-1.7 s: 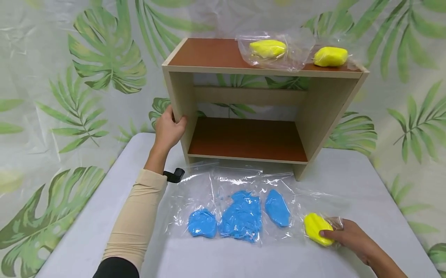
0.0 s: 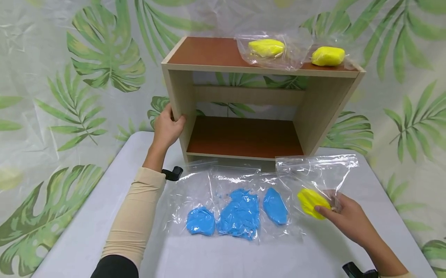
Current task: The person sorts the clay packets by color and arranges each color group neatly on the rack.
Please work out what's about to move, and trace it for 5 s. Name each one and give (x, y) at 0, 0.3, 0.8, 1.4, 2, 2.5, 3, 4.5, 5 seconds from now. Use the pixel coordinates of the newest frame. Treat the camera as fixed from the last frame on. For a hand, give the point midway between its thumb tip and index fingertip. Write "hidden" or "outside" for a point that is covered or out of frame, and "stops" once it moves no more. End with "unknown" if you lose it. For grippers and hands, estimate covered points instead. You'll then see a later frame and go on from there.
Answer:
yellow clay packet: (313, 203) (303, 199) (287, 198) (275, 194) (268, 172) (247, 142) (218, 83) (198, 49) hidden
right hand: (319, 200) (309, 196) (293, 193) (282, 188) (277, 166) (257, 135) (234, 76) (212, 52) unknown

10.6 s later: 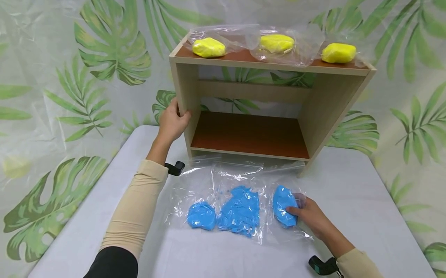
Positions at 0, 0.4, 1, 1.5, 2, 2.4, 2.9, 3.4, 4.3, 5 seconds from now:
oval blue clay packet: (285, 205) (298, 205) (298, 202) (289, 190) (282, 171) (276, 153) (257, 140) (234, 131) (222, 130) (221, 130)
right hand: (291, 201) (305, 200) (304, 196) (296, 184) (288, 165) (284, 149) (266, 137) (244, 130) (233, 130) (233, 129)

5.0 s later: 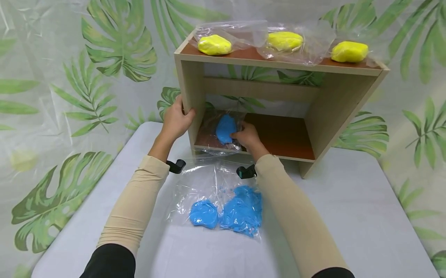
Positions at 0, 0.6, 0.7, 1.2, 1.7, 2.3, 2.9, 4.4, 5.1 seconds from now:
large flattened blue clay packet: (242, 211) (242, 211) (242, 211) (242, 211) (242, 211) (242, 211) (241, 210) (257, 206) (278, 199)
right hand: (238, 128) (241, 125) (243, 125) (256, 134) (261, 173) (260, 198) (261, 206) (268, 196) (290, 186)

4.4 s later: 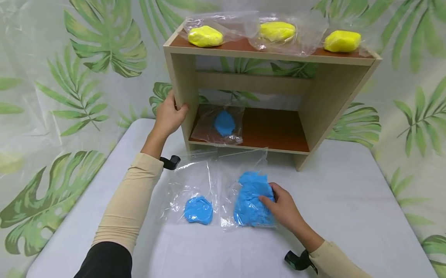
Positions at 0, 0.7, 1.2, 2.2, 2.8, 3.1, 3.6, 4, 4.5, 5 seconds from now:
large flattened blue clay packet: (253, 200) (274, 192) (291, 188) (268, 129) (261, 132) (258, 132) (253, 130) stops
right hand: (264, 191) (285, 179) (304, 175) (284, 117) (277, 122) (275, 124) (271, 123) (271, 122) (271, 121) (267, 128)

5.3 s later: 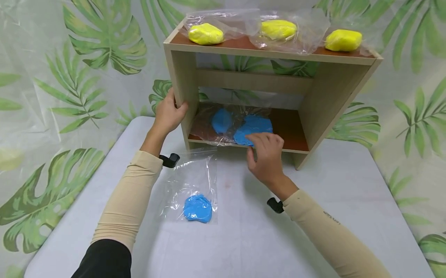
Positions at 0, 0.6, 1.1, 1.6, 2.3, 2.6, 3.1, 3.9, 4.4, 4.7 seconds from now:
round blue clay packet: (197, 208) (197, 208) (199, 208) (212, 200) (221, 198) (225, 198) (231, 202) (248, 207) (267, 209) (276, 198)
right hand: (249, 142) (221, 183) (216, 188) (224, 181) (227, 190) (229, 191) (235, 195) (251, 199) (269, 201) (278, 192)

